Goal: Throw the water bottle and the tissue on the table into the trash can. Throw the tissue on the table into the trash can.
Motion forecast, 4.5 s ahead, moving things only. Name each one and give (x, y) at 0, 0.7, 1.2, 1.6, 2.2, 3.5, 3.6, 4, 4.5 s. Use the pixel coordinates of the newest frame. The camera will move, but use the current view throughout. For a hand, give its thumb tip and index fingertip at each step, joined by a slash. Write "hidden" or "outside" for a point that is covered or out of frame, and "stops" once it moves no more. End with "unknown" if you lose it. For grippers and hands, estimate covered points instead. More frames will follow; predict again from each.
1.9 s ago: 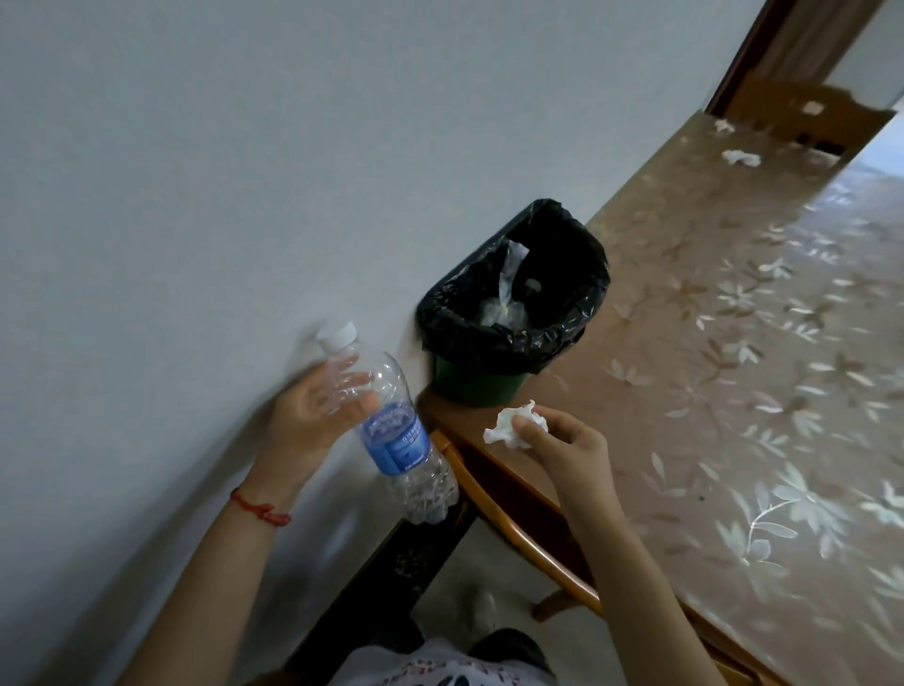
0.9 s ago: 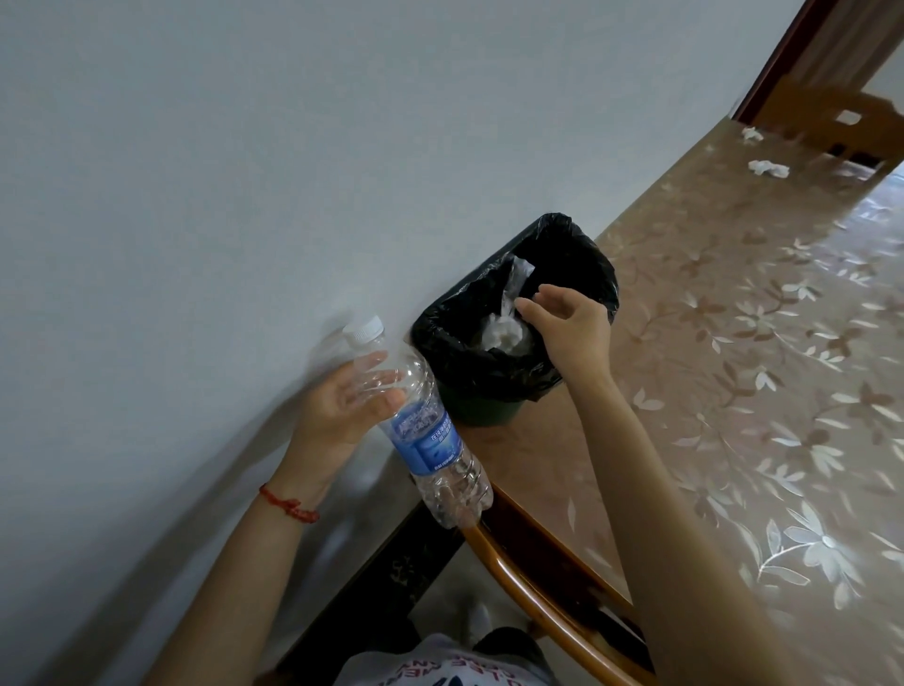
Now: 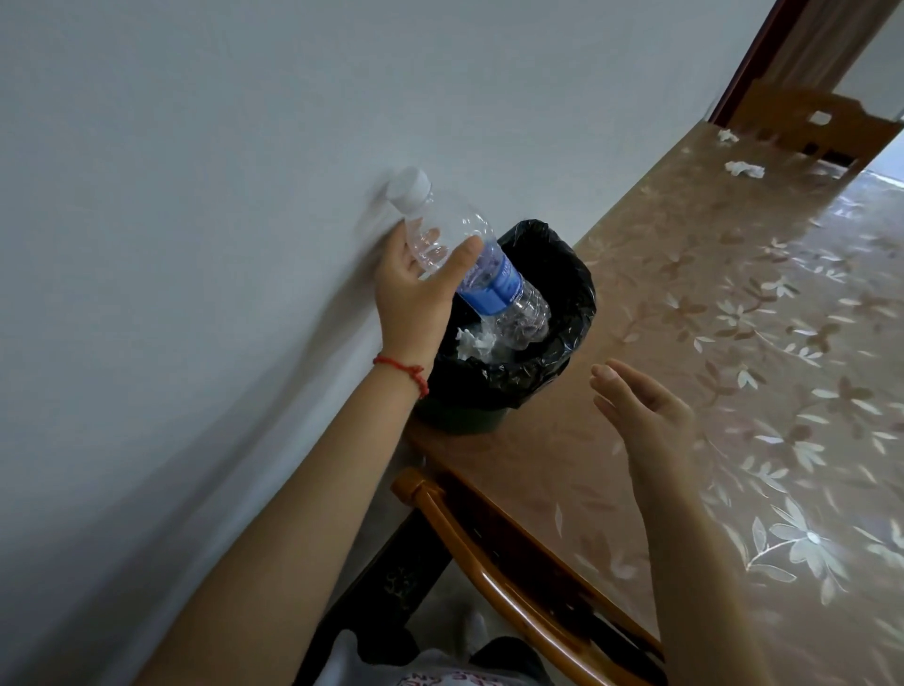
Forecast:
clear plastic water bottle with blue label: (477, 269) (477, 333) (477, 336) (477, 336) hidden hidden hidden hidden hidden
left hand: (475, 240)/(434, 215) (483, 335)/(457, 293) (542, 471)/(535, 414) (615, 543)/(625, 474) outside outside outside unknown
right hand: (599, 369)/(602, 360) (570, 392)/(583, 372) (592, 483)/(624, 446) (683, 594)/(738, 562) outside unknown

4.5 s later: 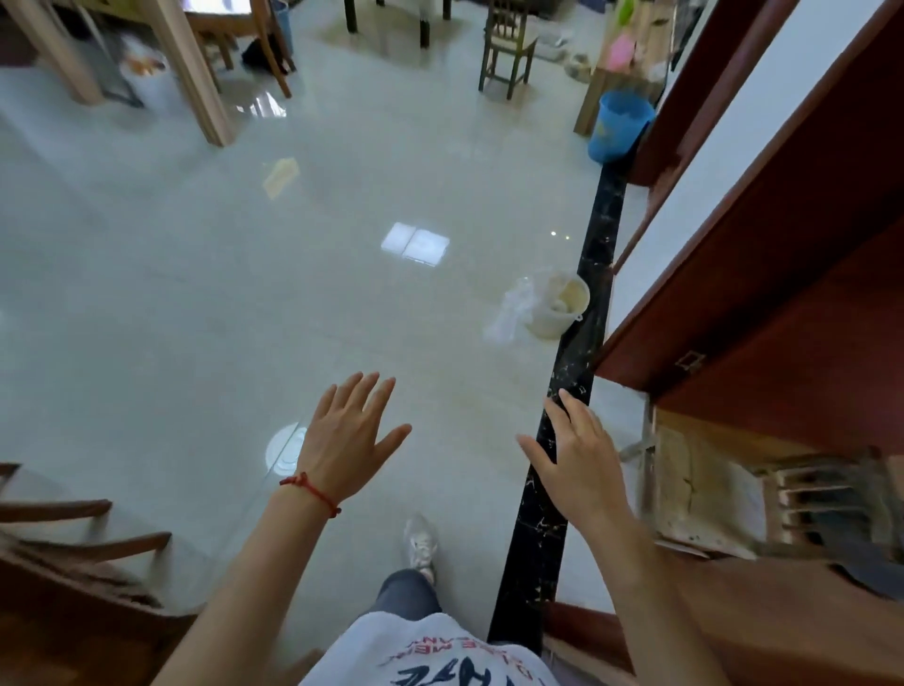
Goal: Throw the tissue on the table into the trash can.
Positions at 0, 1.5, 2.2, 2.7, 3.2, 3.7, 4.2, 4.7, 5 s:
left hand: (416, 415)/(383, 393) (38, 190)/(27, 243) outside outside outside outside outside outside outside
right hand: (521, 431)/(546, 393) (129, 172)/(120, 158) outside outside outside outside outside outside outside

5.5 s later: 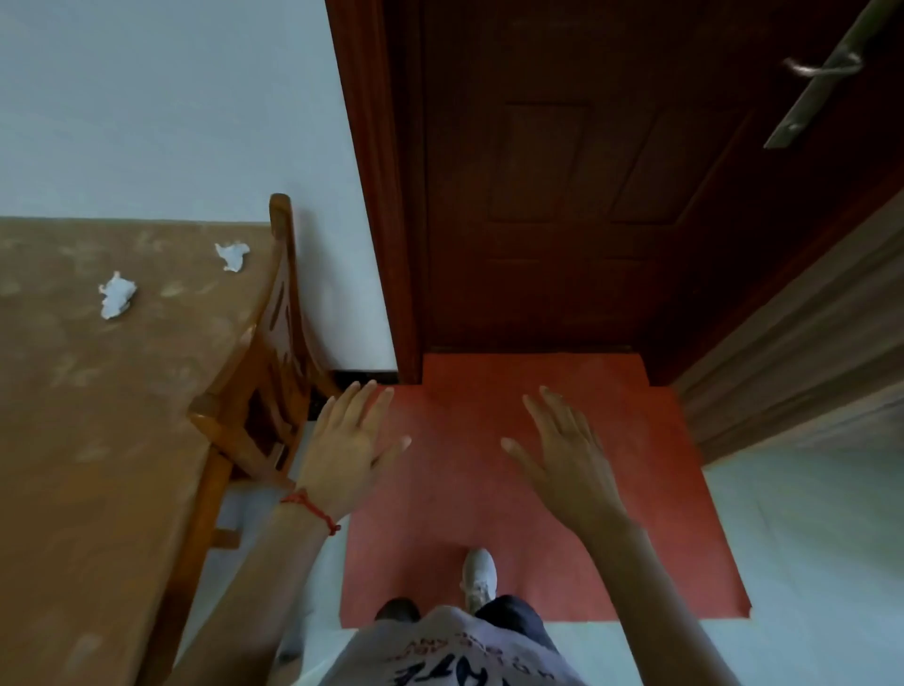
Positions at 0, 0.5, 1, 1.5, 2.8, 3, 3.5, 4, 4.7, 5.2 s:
larger crumpled white tissue: (116, 296) (116, 296) (116, 296) (116, 296) (116, 296) (116, 296) (119, 289) (117, 289) (149, 307) (130, 323)
smaller crumpled white tissue: (232, 255) (232, 255) (232, 255) (232, 255) (232, 255) (232, 255) (232, 255) (232, 255) (233, 262) (189, 254)
left hand: (413, 433)/(383, 385) (409, 293)/(378, 289) (346, 205)/(325, 210) (279, 185)/(247, 210) (132, 262)/(94, 272) (113, 265)/(100, 272) (124, 274)/(126, 280) (128, 282)/(118, 282) (155, 292)/(147, 292) (136, 307)/(130, 306)
right hand: (506, 433)/(526, 386) (483, 302)/(495, 270) (410, 221)/(421, 196) (323, 187)/(310, 166) (175, 219)/(164, 203) (178, 214)/(171, 202) (181, 207)/(177, 200) (188, 223)/(188, 217) (224, 262)/(231, 256) (180, 259)/(179, 253)

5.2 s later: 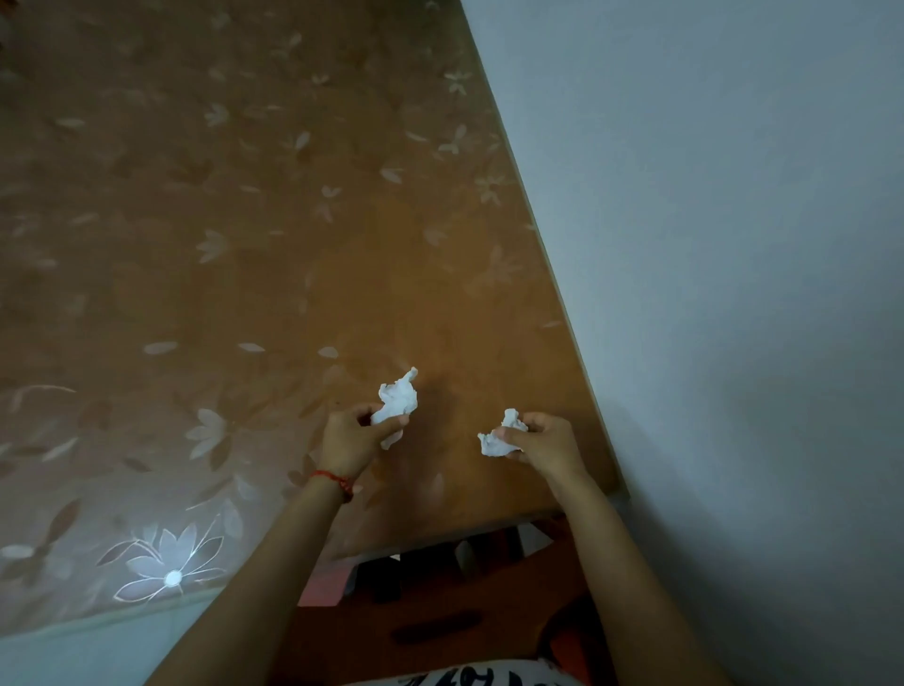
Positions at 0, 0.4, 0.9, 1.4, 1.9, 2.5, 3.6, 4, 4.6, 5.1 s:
larger crumpled white tissue: (395, 402) (327, 416) (153, 498) outside outside outside outside outside outside outside
smaller crumpled white tissue: (503, 436) (445, 427) (342, 458) (49, 671) outside outside outside outside outside outside
left hand: (405, 416)/(398, 419) (337, 433)/(325, 448) (174, 520)/(170, 537) outside outside outside outside outside outside outside
right hand: (492, 427)/(500, 424) (433, 423)/(440, 415) (331, 460)/(333, 447) (30, 685)/(47, 654) outside outside outside outside outside outside

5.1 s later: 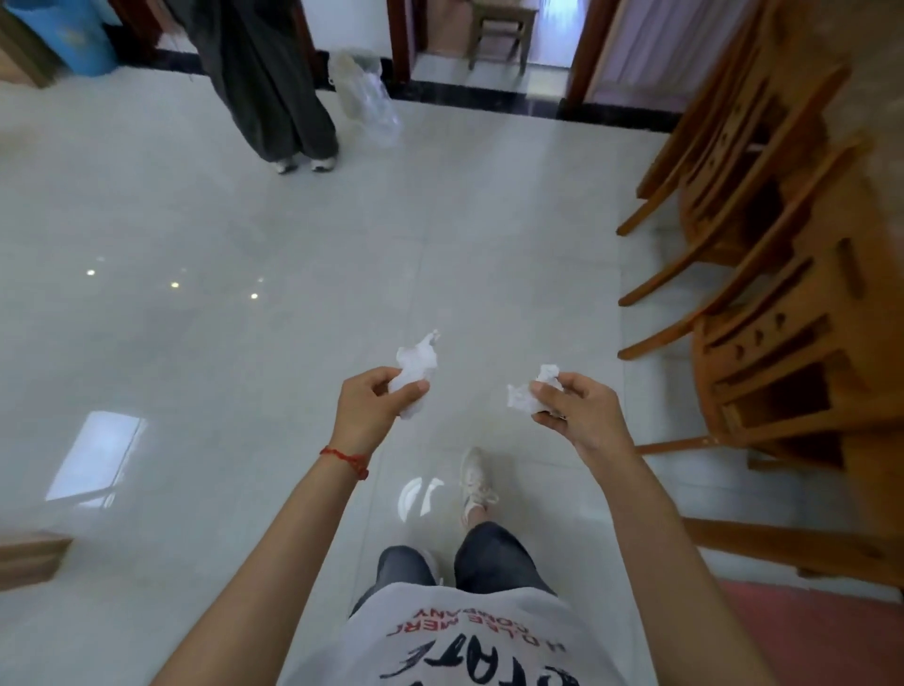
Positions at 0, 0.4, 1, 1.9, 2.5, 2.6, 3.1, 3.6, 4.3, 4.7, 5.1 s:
larger crumpled white tissue: (415, 371) (467, 236) (483, 81) outside outside outside outside outside outside outside outside
smaller crumpled white tissue: (534, 392) (569, 256) (563, 105) outside outside outside outside outside outside outside outside
left hand: (425, 384)/(417, 385) (476, 247)/(469, 247) (490, 87)/(484, 91) outside outside outside outside outside outside outside outside
right hand: (530, 382)/(537, 379) (565, 249)/(570, 248) (561, 99)/(564, 100) outside outside outside outside outside outside outside outside

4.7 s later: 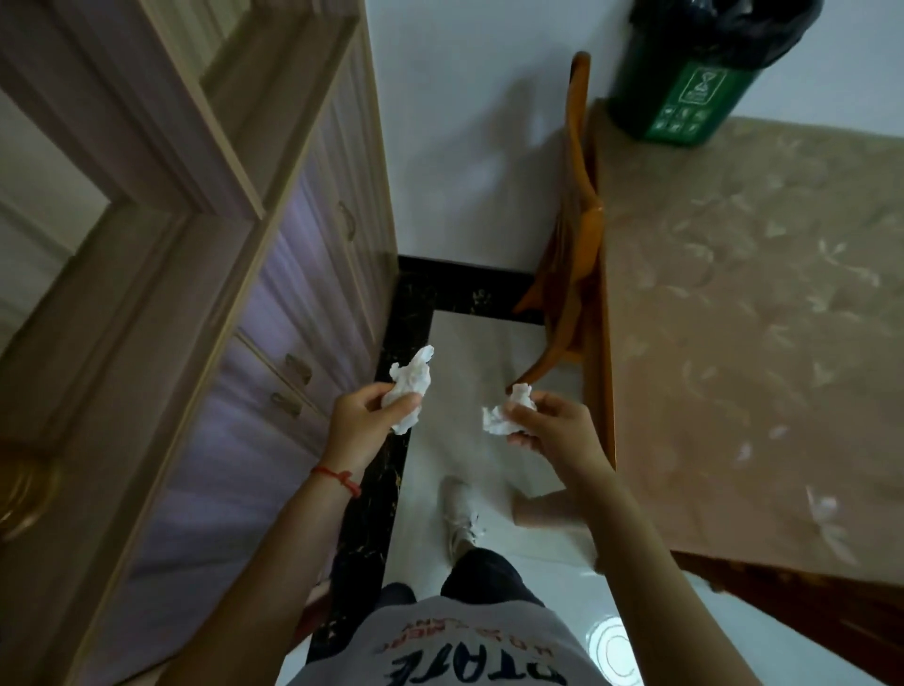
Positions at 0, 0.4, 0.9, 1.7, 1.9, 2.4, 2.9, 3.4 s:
larger crumpled white tissue: (408, 385) (429, 249) (431, 129) outside outside outside outside outside
smaller crumpled white tissue: (508, 412) (514, 276) (500, 160) (556, 11) (573, 0) outside outside outside
left hand: (416, 394)/(410, 407) (437, 259)/(434, 261) (435, 139)/(429, 139) outside outside outside outside outside
right hand: (501, 404)/(506, 402) (509, 268)/(512, 270) (497, 151)/(500, 153) (556, 4)/(557, 6) outside outside outside outside

